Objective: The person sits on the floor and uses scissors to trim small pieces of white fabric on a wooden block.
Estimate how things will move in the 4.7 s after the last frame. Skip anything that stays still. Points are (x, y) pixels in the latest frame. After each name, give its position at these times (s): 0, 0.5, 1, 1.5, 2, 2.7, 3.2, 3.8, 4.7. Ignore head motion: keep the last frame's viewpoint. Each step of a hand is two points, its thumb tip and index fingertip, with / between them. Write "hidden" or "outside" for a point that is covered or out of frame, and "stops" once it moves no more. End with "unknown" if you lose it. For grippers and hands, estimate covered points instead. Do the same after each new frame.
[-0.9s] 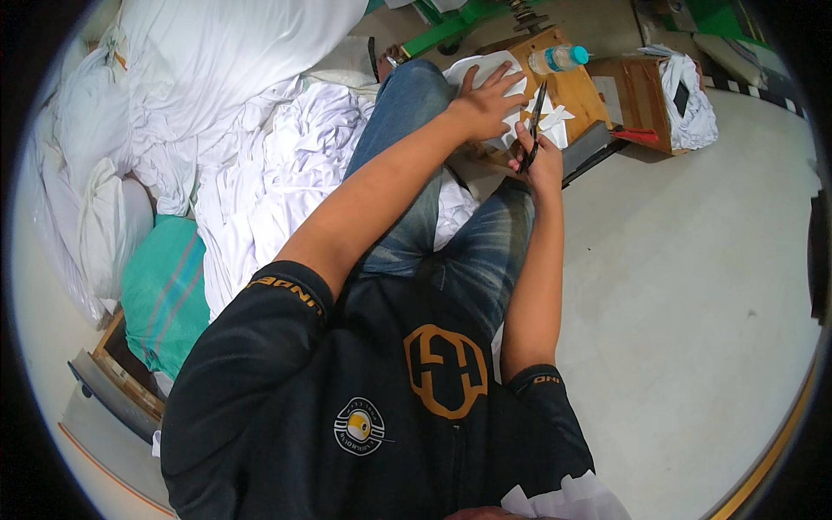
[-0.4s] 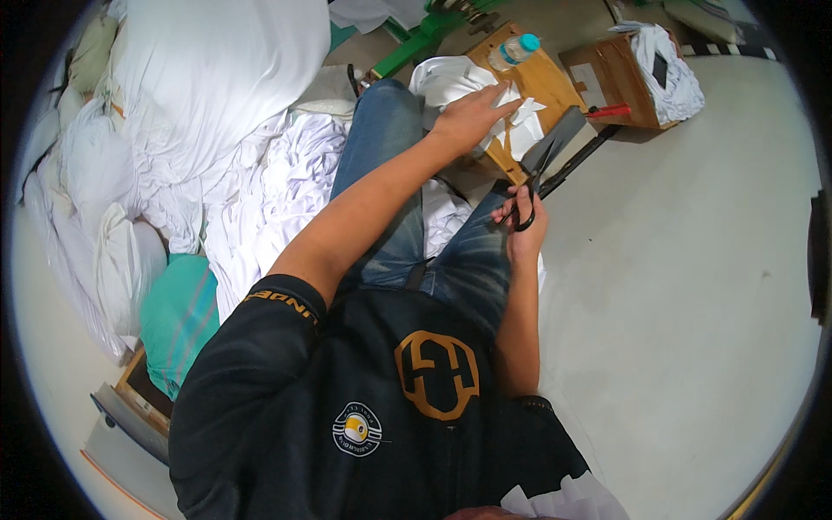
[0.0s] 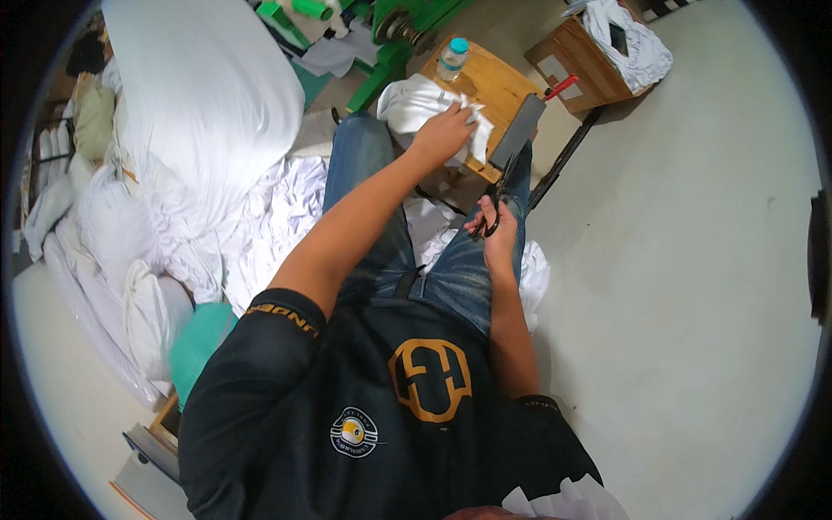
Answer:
black-handled scissors: (498, 194) (505, 207) (512, 198) (504, 204) (507, 204) (511, 194) (534, 191) (513, 287) (444, 360)
bunch of white fabric scraps: (432, 114) (448, 129) (594, 139) (565, 134) (623, 164) (521, 154) stops
left hand: (457, 135)/(474, 127) (504, 125)/(522, 119) (656, 154)/(665, 147) (629, 144)/(637, 140) (654, 186)/(657, 181) (549, 147)/(548, 143) (445, 189)/(446, 177) (488, 293)/(504, 279) (449, 309)/(434, 308)
right hand: (486, 197)/(480, 209) (507, 191)/(491, 198) (513, 193)/(494, 197) (514, 189)/(495, 193) (515, 191)/(496, 192) (512, 190)/(495, 195) (523, 207)/(509, 192) (499, 384)/(463, 287) (408, 432)/(414, 349)

